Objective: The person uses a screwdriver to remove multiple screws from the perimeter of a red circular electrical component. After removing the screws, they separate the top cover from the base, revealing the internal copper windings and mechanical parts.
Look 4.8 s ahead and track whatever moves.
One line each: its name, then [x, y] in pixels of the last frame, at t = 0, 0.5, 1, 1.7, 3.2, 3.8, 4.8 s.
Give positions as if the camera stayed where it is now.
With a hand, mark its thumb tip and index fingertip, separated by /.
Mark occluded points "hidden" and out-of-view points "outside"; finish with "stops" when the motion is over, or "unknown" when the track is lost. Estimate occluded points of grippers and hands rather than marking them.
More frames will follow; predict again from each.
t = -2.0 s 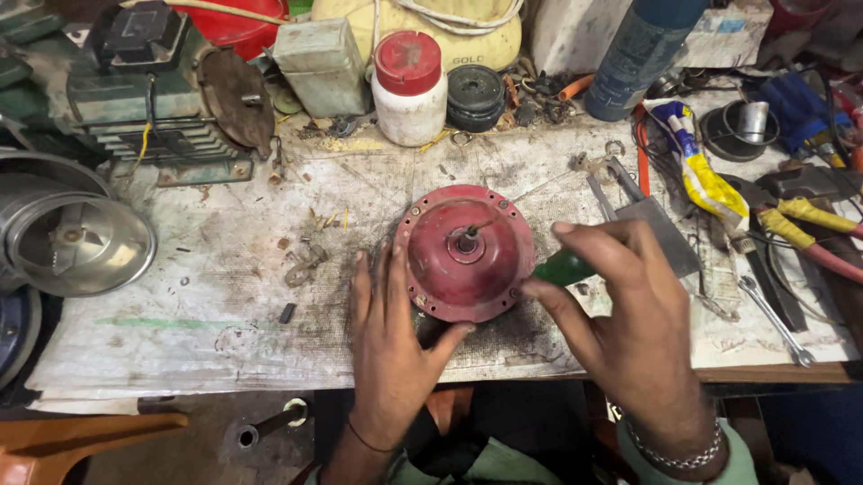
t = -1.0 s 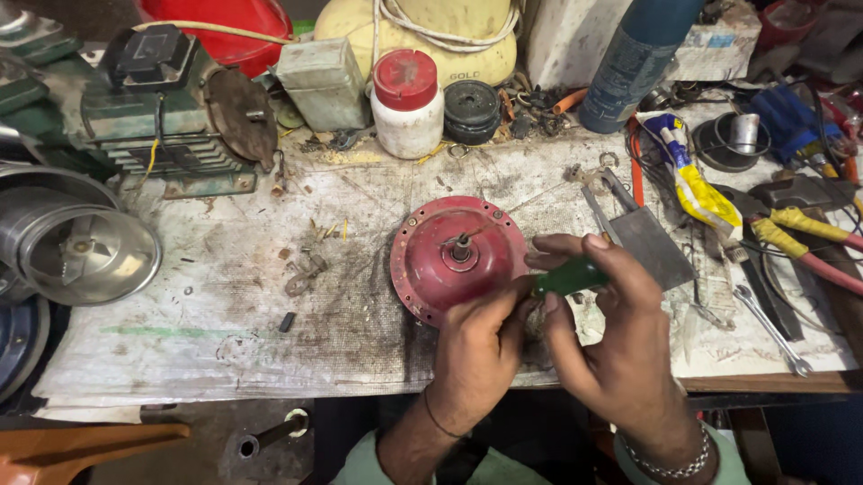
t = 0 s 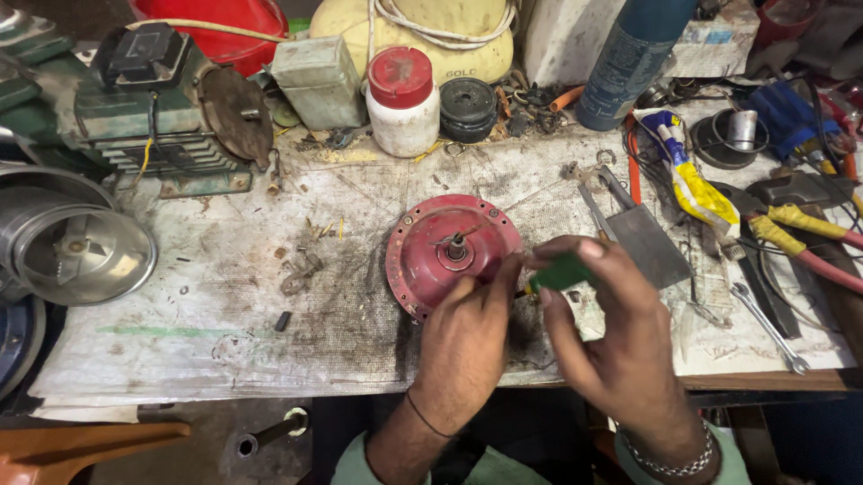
green-handled screwdriver: [546, 280] [546, 285] [604, 262] [677, 244] [583, 250] [556, 269] [572, 305]
left hand: [496, 313]/[512, 253] [493, 309]/[505, 253] [505, 324]/[499, 261] [489, 350]/[408, 240] [490, 322]/[419, 248] stops
right hand: [538, 299]/[583, 232] [536, 297]/[570, 247] [584, 276]/[673, 215] [661, 270]/[760, 219] [568, 262]/[632, 201] [530, 284]/[585, 222] [602, 297]/[570, 276]

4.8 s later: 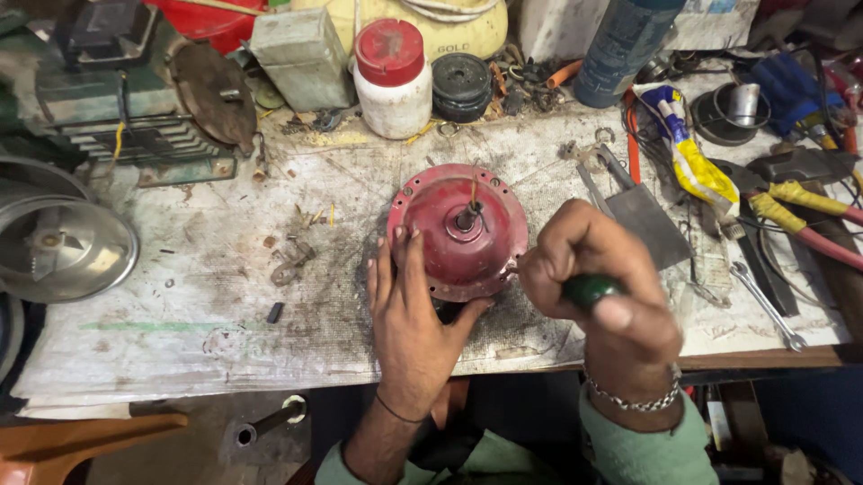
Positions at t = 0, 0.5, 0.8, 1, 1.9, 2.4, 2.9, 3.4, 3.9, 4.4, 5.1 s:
green-handled screwdriver: [573, 288] [542, 261] [549, 236] [554, 237] [565, 243] [572, 250] [572, 248] [629, 217] [633, 217] [604, 198] [575, 209]
right hand: [604, 279]/[571, 258] [558, 267]/[559, 246] [541, 237]/[554, 201] [544, 253]/[562, 185] [545, 259]/[599, 192] [550, 270]/[607, 192] [549, 271]/[602, 204] [619, 227]/[706, 189] [628, 224]/[721, 207] [593, 205]/[654, 199] [595, 236]/[606, 207]

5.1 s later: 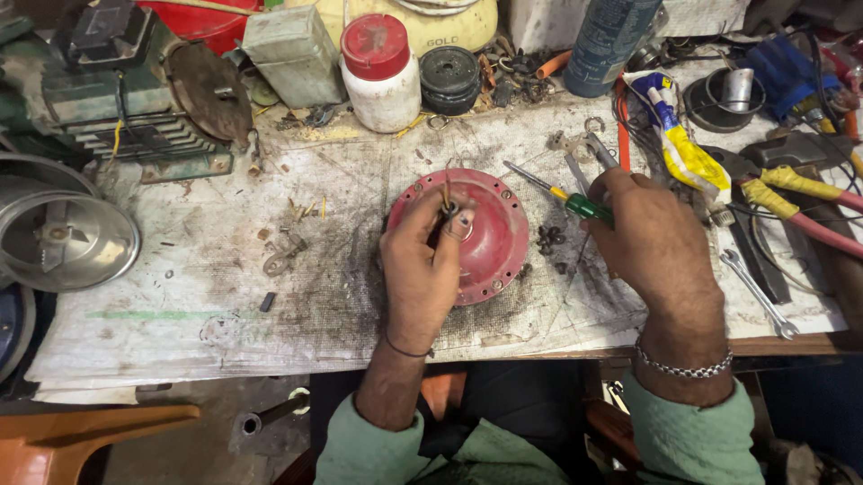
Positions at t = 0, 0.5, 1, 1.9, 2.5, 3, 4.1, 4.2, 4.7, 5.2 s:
red round fan motor housing: [458, 237] [464, 239] [460, 238] [462, 240] [465, 218] stops
green-handled screwdriver: [569, 199] [572, 202] [572, 202] [575, 205] [632, 190] [578, 212] [551, 241] [553, 232] [564, 233] [565, 241]
left hand: [462, 218]/[460, 192] [453, 266]/[395, 185] [458, 264]/[394, 186] [413, 296]/[406, 238] [500, 284]/[452, 214] [504, 281]/[453, 217] [507, 278]/[454, 220] [507, 285]/[454, 221] [503, 282]/[449, 219] [504, 281]/[448, 218]
right hand: [591, 227]/[603, 197] [522, 298]/[529, 196] [493, 315]/[499, 184] [598, 244]/[615, 214] [642, 188]/[732, 114] [579, 216]/[636, 146] [531, 260]/[582, 182] [541, 258]/[592, 176] [539, 248]/[603, 180] [552, 263]/[606, 184]

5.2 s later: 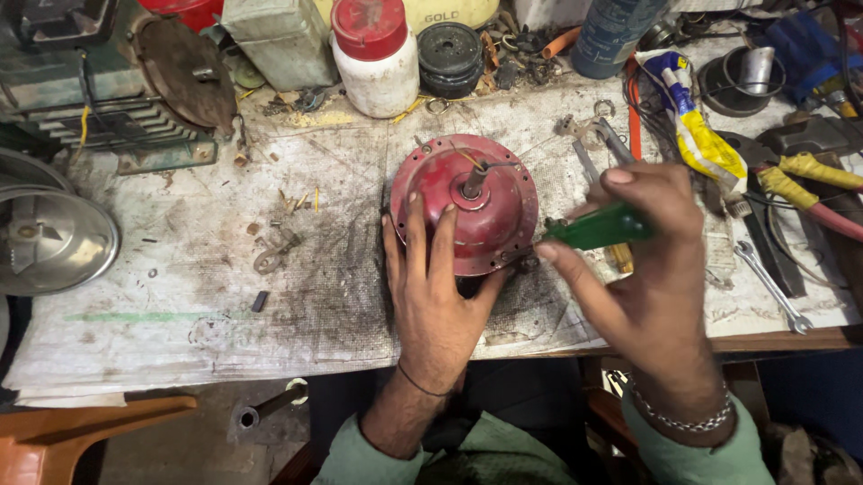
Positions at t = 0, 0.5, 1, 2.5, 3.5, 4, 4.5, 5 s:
green-handled screwdriver: [577, 233] [581, 225] [594, 227] [604, 184] stops
bunch of small dark screws and washers: [553, 225] [553, 225] [553, 225] [552, 231] [570, 222] [566, 254] [563, 236] [522, 266]
left hand: [507, 272]/[448, 207] [505, 275]/[448, 208] [505, 276]/[445, 211] [505, 271]/[440, 207] [558, 259]/[556, 230] [548, 270]/[542, 257] [544, 294]/[538, 283] [517, 281]/[515, 261]
right hand: [560, 254]/[623, 171] [553, 253]/[623, 173] [562, 246]/[647, 163] [568, 239]/[563, 223] [582, 225]/[582, 209] [573, 268]/[558, 250] [568, 241]/[568, 224] [554, 236]/[552, 220]

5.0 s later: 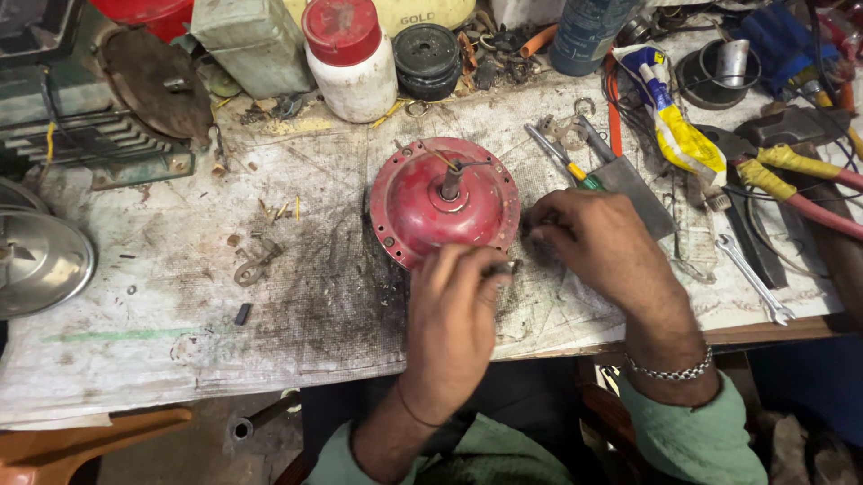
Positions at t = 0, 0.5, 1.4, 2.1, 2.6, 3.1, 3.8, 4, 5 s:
bunch of small dark screws and washers: [507, 267] [512, 263] [515, 263] [502, 264] [501, 263] [499, 260] [492, 265] [495, 265] [491, 257]
left hand: [503, 281]/[500, 262] [497, 268]/[509, 255] [503, 275]/[512, 253] [482, 269]/[501, 248] [481, 270]/[499, 246] [476, 273]/[488, 246] [474, 275]/[485, 249] [476, 275]/[485, 248] [456, 269]/[481, 241]
right hand: [541, 234]/[538, 218] [559, 260]/[546, 235] [539, 275]/[524, 254] [557, 225]/[556, 201] [536, 236]/[529, 219] [534, 270]/[521, 240] [535, 272]/[521, 247] [536, 273]/[520, 248] [520, 271]/[510, 240]

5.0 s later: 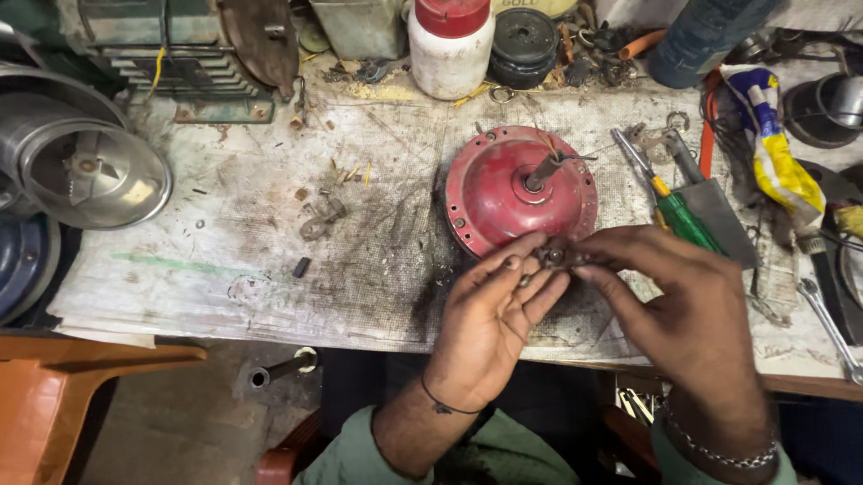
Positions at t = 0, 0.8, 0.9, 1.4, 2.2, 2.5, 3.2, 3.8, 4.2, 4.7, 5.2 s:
red round fan motor housing: [522, 197] [522, 197] [522, 197] [522, 197] [522, 197] [520, 202] [531, 189] [597, 138] [542, 212] stops
bunch of small dark screws and washers: [553, 256] [517, 283] [459, 282] hidden hidden hidden hidden hidden [325, 201] [306, 218] [306, 218]
small grey metal clamp piece: [321, 218] [321, 218] [321, 218] [327, 216] [254, 208] stops
left hand: [512, 261]/[541, 238] [505, 267]/[529, 254] [452, 249]/[470, 257] [332, 220]/[307, 204] [263, 213]/[230, 203] [310, 210]/[306, 191] [474, 238]/[468, 210] [314, 226]/[328, 206] [311, 211]/[324, 203] [407, 227]/[382, 191] [524, 288]/[475, 176]
right hand: [584, 275]/[581, 241] [602, 276]/[599, 246] [624, 266]/[621, 235] [677, 258]/[678, 230] [644, 257]/[662, 217] [531, 285]/[573, 241] [540, 254]/[576, 228] [644, 199]/[680, 158] [569, 278]/[588, 258] [576, 281]/[619, 220] [546, 299]/[618, 173]

